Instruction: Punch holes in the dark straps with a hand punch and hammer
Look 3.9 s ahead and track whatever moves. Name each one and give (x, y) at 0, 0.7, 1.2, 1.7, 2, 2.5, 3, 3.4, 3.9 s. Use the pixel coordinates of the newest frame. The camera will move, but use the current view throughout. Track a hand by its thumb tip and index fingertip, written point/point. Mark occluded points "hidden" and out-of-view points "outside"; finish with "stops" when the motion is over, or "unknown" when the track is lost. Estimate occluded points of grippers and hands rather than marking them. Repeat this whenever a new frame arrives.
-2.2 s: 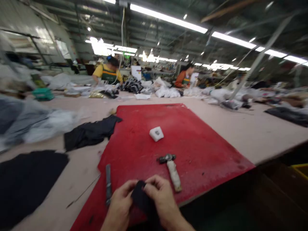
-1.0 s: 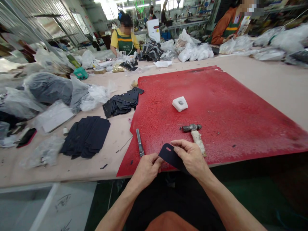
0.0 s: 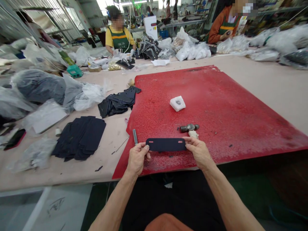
dark fabric strap: (166, 144) (163, 144) (159, 142) (155, 138) (151, 134) (151, 134) (151, 137) (149, 140) (146, 141)
left hand: (151, 146)/(150, 146) (148, 146)/(148, 146) (143, 144)/(144, 145) (141, 140)/(141, 141) (139, 136)/(139, 138) (137, 136)/(138, 136) (136, 140)/(138, 139) (134, 143)/(136, 142) (126, 149)/(131, 146)
right hand: (184, 144)/(182, 139) (181, 143)/(180, 138) (176, 141)/(176, 137) (171, 136)/(172, 133) (167, 133)/(168, 129) (166, 133)/(166, 128) (167, 136)/(167, 131) (165, 138)/(166, 133) (163, 135)/(165, 133)

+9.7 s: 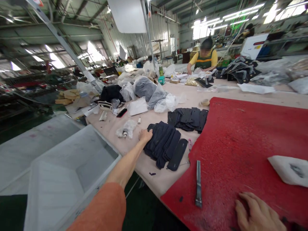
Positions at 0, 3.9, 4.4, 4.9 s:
dark fabric strap: (178, 155) hidden hidden (192, 156)

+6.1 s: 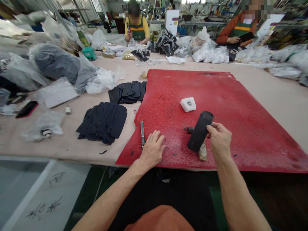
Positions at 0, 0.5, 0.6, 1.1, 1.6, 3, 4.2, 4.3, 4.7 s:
dark fabric strap: (200, 132) (198, 138) (192, 140) (175, 143) (171, 140) (167, 147) stops
metal hand punch: (143, 135) (143, 135) (143, 135) (143, 135) (143, 135) (143, 135) (146, 124) (152, 122) (160, 120)
left hand: (163, 147)/(165, 138) (175, 165)/(180, 158) (171, 157)/(174, 151) (162, 147)/(161, 145) (156, 130)/(157, 129) (142, 130)/(137, 137) (153, 128)/(150, 127) (159, 126)/(156, 125) (165, 124)/(167, 123)
right hand: (207, 126)/(207, 125) (205, 132)/(205, 131) (200, 133)/(201, 133) (187, 142)/(188, 140) (191, 144)/(190, 145) (165, 156)/(165, 142) (167, 159)/(165, 145) stops

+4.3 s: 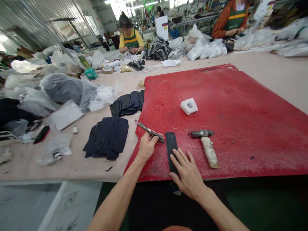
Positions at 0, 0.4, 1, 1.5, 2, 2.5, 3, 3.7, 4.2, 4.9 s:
metal hand punch: (151, 132) (161, 129) (163, 128) (164, 129) (167, 128) (168, 129) (168, 128) (168, 128) (170, 129) (173, 129)
hammer with cloth-wrapped handle: (207, 146) (207, 146) (207, 146) (207, 146) (207, 146) (207, 146) (207, 146) (207, 146) (206, 145) (225, 100)
left hand: (158, 136)/(156, 135) (166, 132)/(168, 131) (169, 132)/(171, 131) (169, 133)/(172, 132) (170, 133)/(173, 132) (171, 133)/(174, 132) stops
right hand: (173, 171)/(170, 156) (172, 171)/(170, 155) (174, 170)/(170, 154) (174, 170)/(170, 153) (175, 169)/(170, 153) (172, 170)/(171, 153) (172, 170)/(171, 153) (185, 165)/(181, 153) (205, 152)/(206, 146) (210, 120)/(219, 87)

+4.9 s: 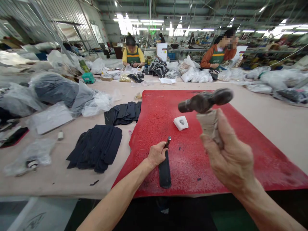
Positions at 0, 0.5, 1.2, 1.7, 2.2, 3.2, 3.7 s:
dark fabric strap: (165, 169) (165, 169) (165, 169) (164, 167) (163, 167) (168, 173) (168, 174)
metal hand punch: (167, 144) (166, 145) (165, 143) (163, 142) (151, 140) (149, 143) (149, 143)
hammer with cloth-wrapped handle: (210, 127) (180, 138) (188, 151) (196, 159) stops
left hand: (165, 149)/(167, 148) (165, 149)/(166, 149) (164, 149)/(166, 149) (163, 148)/(166, 148) (156, 144)/(157, 144) (158, 153)/(161, 151) (146, 149)/(147, 152)
right hand: (200, 141)/(207, 118) (192, 145)/(188, 125) (191, 160)/(187, 145) (170, 169)/(169, 158) (167, 171)/(165, 160) (163, 164)/(162, 151) (169, 168)/(167, 160)

